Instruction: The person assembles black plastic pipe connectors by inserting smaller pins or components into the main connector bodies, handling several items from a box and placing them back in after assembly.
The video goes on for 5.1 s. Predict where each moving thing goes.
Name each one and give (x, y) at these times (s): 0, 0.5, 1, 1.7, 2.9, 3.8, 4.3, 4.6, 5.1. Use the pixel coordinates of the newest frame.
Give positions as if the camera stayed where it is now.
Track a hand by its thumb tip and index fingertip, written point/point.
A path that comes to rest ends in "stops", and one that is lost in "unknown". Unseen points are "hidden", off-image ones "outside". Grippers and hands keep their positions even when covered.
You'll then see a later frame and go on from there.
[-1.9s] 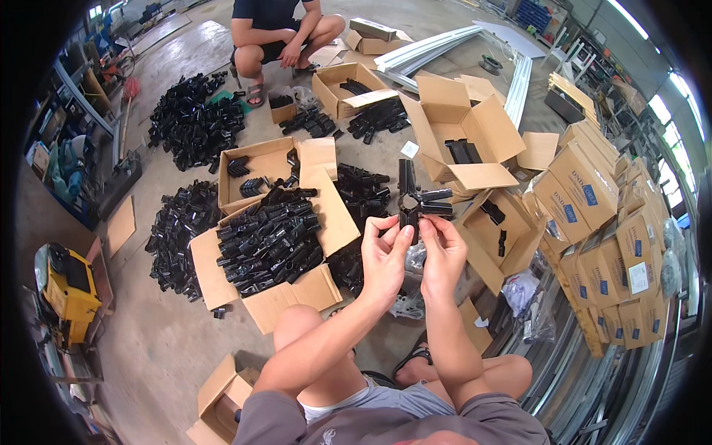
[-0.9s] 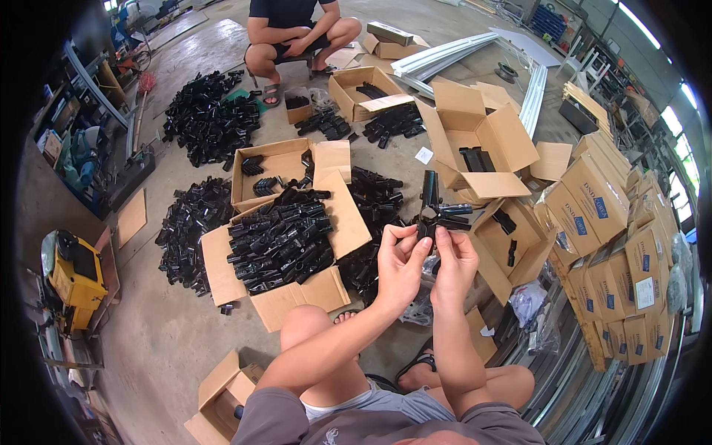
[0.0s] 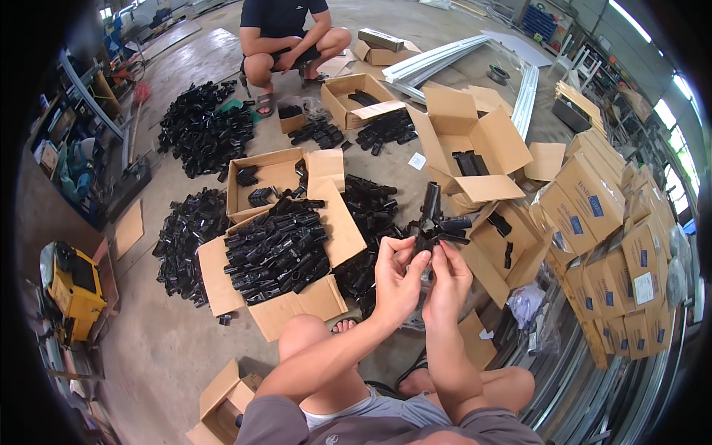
black L-shaped connector half: (431, 222) (429, 223) (427, 223) (435, 226) (414, 224) stops
left hand: (425, 254)/(412, 245) (426, 255)/(414, 247) (423, 254)/(411, 244) (428, 257)/(414, 249) (449, 312)/(438, 293) (438, 239)/(428, 228) (388, 224)/(392, 222) (431, 300)/(430, 269) (435, 316)/(438, 281)
right hand: (436, 251)/(436, 241) (438, 249)/(437, 241) (438, 250)/(438, 241) (440, 252)/(441, 242) (455, 283)/(441, 290) (483, 276)/(460, 251) (403, 276)/(402, 276) (440, 228)/(451, 223) (424, 228)/(421, 219)

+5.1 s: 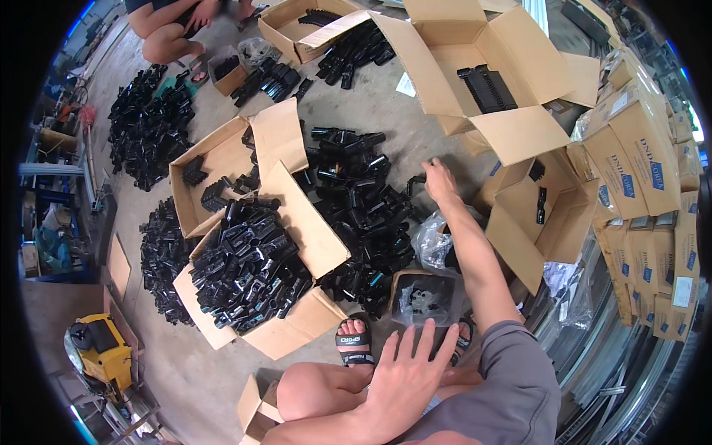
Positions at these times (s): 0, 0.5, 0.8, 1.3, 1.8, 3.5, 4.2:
black L-shaped connector half: (415, 181) (417, 173) (447, 263) (497, 362) (532, 349) (495, 323) (420, 280)
black L-shaped connector half: (465, 200) (475, 229) (484, 262) (521, 400) (584, 423) (546, 375) hidden
left hand: (447, 370)/(453, 327) (452, 364)/(453, 322) (447, 314)/(411, 270) (493, 342)/(499, 346) (516, 368)/(528, 325) (502, 350)/(503, 318) (416, 297)/(408, 267)
right hand: (432, 178)/(426, 166) (429, 181)/(431, 174) (472, 254)/(475, 247) (524, 345)/(534, 340) (592, 359)/(603, 349) (536, 329)/(543, 314) (469, 271)/(469, 265)

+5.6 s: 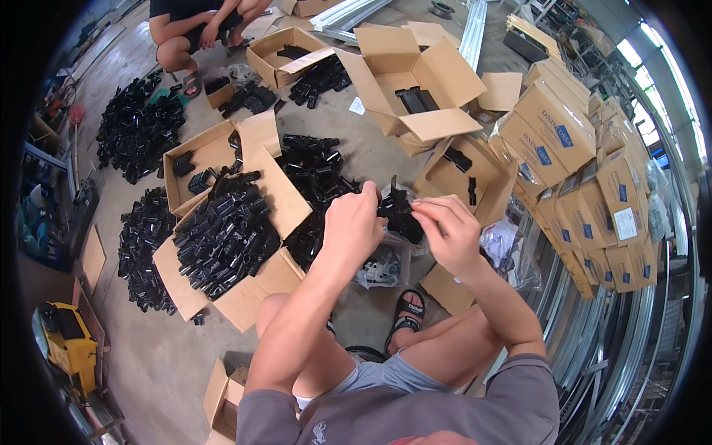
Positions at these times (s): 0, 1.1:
right hand: (418, 215)/(418, 204) (413, 225)/(408, 217)

